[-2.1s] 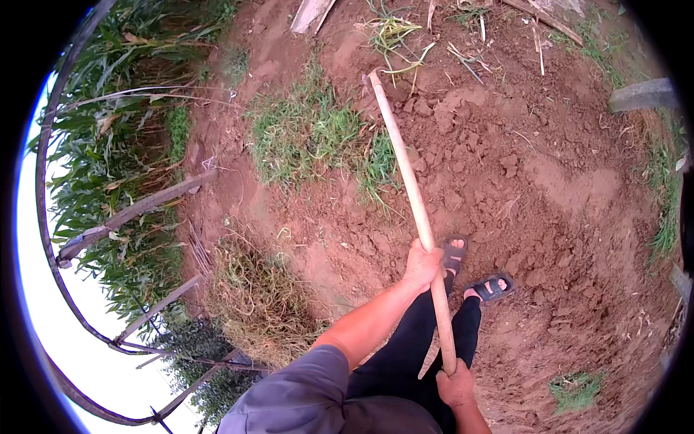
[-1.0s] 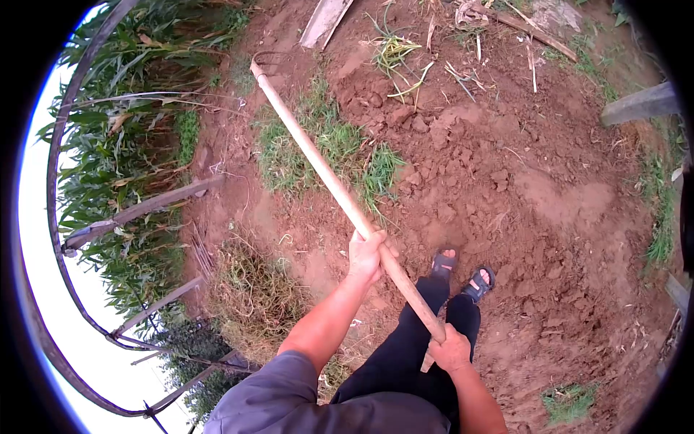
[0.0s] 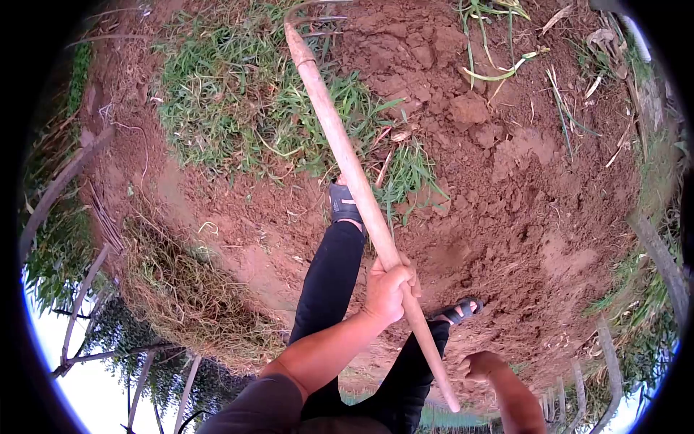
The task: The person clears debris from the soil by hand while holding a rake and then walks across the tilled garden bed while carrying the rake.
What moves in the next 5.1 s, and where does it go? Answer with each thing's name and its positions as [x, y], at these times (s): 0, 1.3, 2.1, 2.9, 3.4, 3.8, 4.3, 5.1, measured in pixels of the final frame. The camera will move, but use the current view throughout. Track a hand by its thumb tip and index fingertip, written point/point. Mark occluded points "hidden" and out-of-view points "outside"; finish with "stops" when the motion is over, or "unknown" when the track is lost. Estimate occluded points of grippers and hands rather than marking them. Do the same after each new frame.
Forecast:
wooden-handled pronged rake: [356, 182] [334, 149] [332, 151] [332, 144] [333, 143] [332, 143] [328, 142] [332, 148]
bunch of dry plant debris: [464, 370] [491, 31] [406, 86] [414, 40] [402, 66] [407, 65] [400, 100] [387, 155]
left hand: [412, 272]/[409, 266] [404, 232]/[404, 224] [399, 233]/[402, 224] [405, 232]/[405, 222] [405, 232]/[406, 218] [402, 231]/[403, 221] [395, 232]/[397, 220] [400, 229]/[404, 217]
right hand: [468, 377]/[462, 365] [505, 34]/[484, 21] [392, 105]/[415, 87] [417, 32]/[411, 35] [406, 59]/[403, 58] [396, 67]/[407, 64] [333, 161]/[348, 154] [380, 172]/[392, 167]

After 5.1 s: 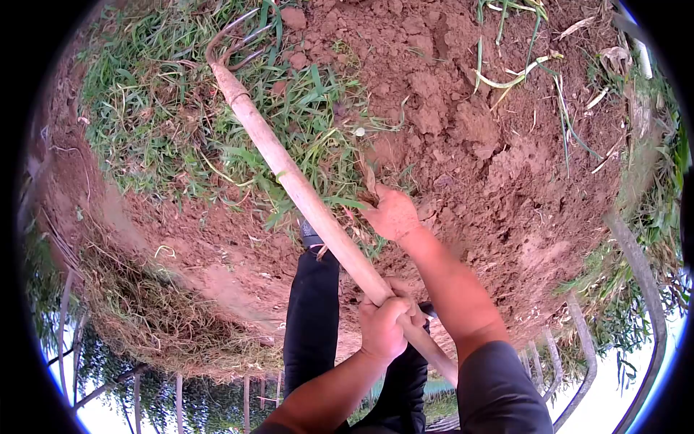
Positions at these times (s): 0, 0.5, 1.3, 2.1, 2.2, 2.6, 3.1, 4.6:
wooden-handled pronged rake: [304, 195] [332, 228] [370, 257] [364, 257] [366, 256] [366, 256] [360, 253] [352, 247]
bunch of dry plant debris: [368, 182] [514, 260] [457, 215] [459, 266] [471, 256] [473, 251] [508, 184] [485, 187]
left hand: [403, 303]/[405, 285] [401, 294]/[398, 278] [400, 285]/[397, 276] [399, 288]/[394, 277] stops
right hand: [361, 206]/[372, 195] [527, 262]/[511, 253] [443, 223]/[448, 202] [458, 270]/[452, 266] [473, 266]/[464, 258] [486, 246]/[487, 252] [501, 189]/[518, 174] [480, 190]/[483, 183]

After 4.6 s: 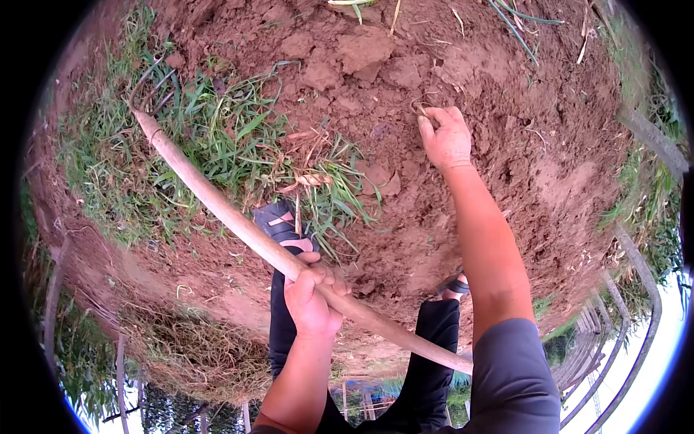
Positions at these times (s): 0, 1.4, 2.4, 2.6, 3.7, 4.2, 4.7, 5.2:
wooden-handled pronged rake: [245, 230] [239, 229] [257, 232] [261, 232] [242, 223] [267, 230] [279, 235] [282, 237]
bunch of dry plant debris: [427, 115] hidden [422, 190] [448, 199] [425, 158] [473, 205] [470, 228] [488, 174]
left hand: [319, 270]/[314, 256] [316, 271]/[310, 256] [321, 265]/[318, 252] [324, 264]/[320, 252] [323, 266]/[320, 251] [328, 260]/[325, 249] [331, 260]/[328, 249] unknown
right hand: [422, 122]/[423, 112] [354, 54]/[388, 34] [414, 195]/[419, 175] [444, 201]/[446, 185] [444, 152]/[437, 148] [485, 195]/[486, 192] [471, 218]/[467, 199] [482, 172]/[483, 173]

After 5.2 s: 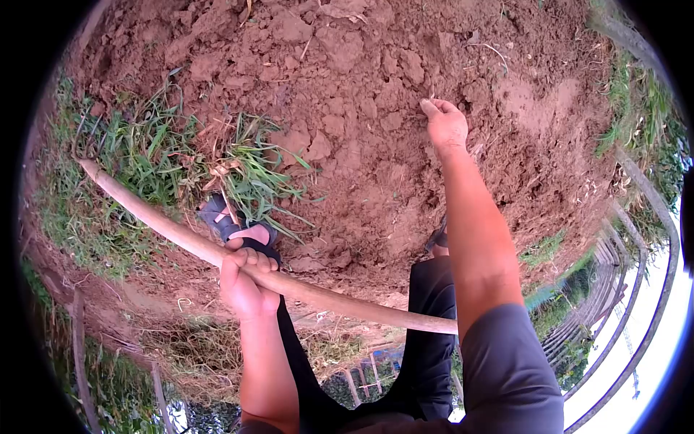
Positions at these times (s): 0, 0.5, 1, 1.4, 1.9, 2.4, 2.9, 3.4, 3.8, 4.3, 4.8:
wooden-handled pronged rake: [186, 239] [190, 239] [193, 238] [191, 237] [195, 238] [201, 237] [204, 237] [204, 237] [206, 235] [210, 236] [205, 238]
bunch of dry plant debris: [432, 105] [476, 163] [453, 90] [489, 101] [533, 146] [438, 111] [448, 115] [477, 111] [493, 161] [474, 178] [494, 211]
right hand: [421, 105]/[426, 106] [487, 147]/[484, 146] [453, 72]/[463, 68] [502, 90]/[507, 94] [544, 132]/[535, 135] [439, 98]/[435, 88] [455, 92]/[461, 90] [490, 92]/[486, 91] [496, 154]/[495, 157] [486, 169]/[481, 161] [501, 203]/[498, 196]

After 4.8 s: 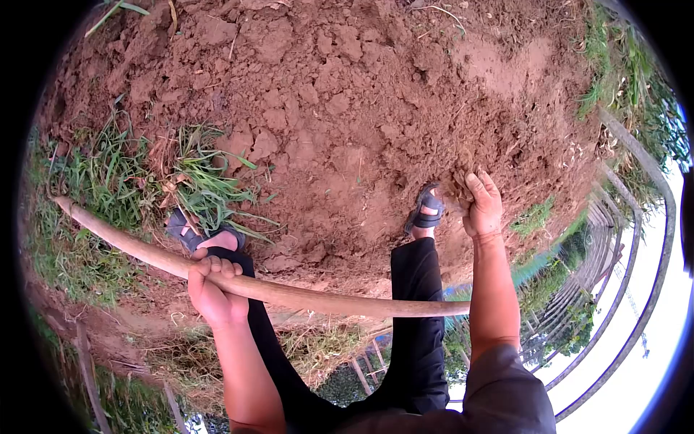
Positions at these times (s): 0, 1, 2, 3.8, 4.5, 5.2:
wooden-handled pronged rake: [157, 258] [541, 412] [556, 354] hidden [560, 338] [553, 305]
bunch of dry plant debris: [463, 187] [554, 320] [550, 352] hidden [555, 347] [553, 365]
left hand: [205, 260]/[204, 249] outside [547, 328]/[542, 327] unknown
right hand: [469, 176]/[466, 169] [554, 320]/[553, 314] [552, 353]/[549, 354] unknown

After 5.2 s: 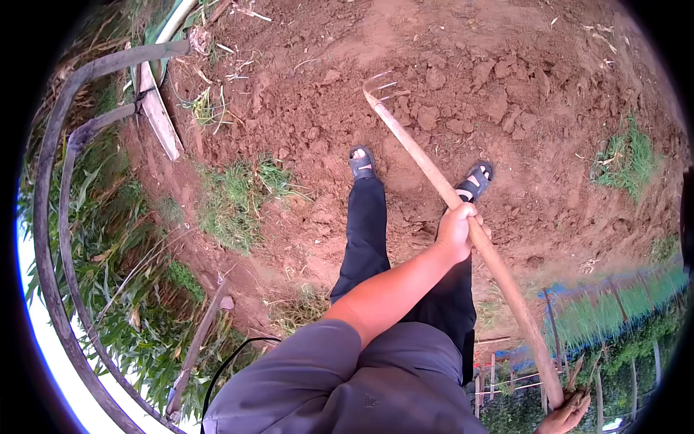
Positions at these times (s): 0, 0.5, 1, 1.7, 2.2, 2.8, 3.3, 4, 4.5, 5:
wooden-handled pronged rake: [452, 200] [409, 208] [545, 235] [291, 209] [420, 250] [595, 234] [578, 229] [611, 230] [621, 257] [540, 270]
bunch of dry plant debris: [577, 385] [573, 377] [528, 343] [428, 267] [564, 342] [612, 427] [610, 401] [631, 344] [642, 374] [629, 289]
left hand: [475, 209]/[474, 209] [432, 209]/[433, 211] [568, 259]/[563, 261] [283, 183]/[283, 185] [410, 223]/[407, 225] [595, 238]/[590, 241] [592, 240]/[589, 246] [595, 207]/[592, 208] [609, 257]/[606, 260] [466, 223]/[458, 225]
right hand: [581, 395]/[583, 389] [580, 382]/[586, 372] unknown

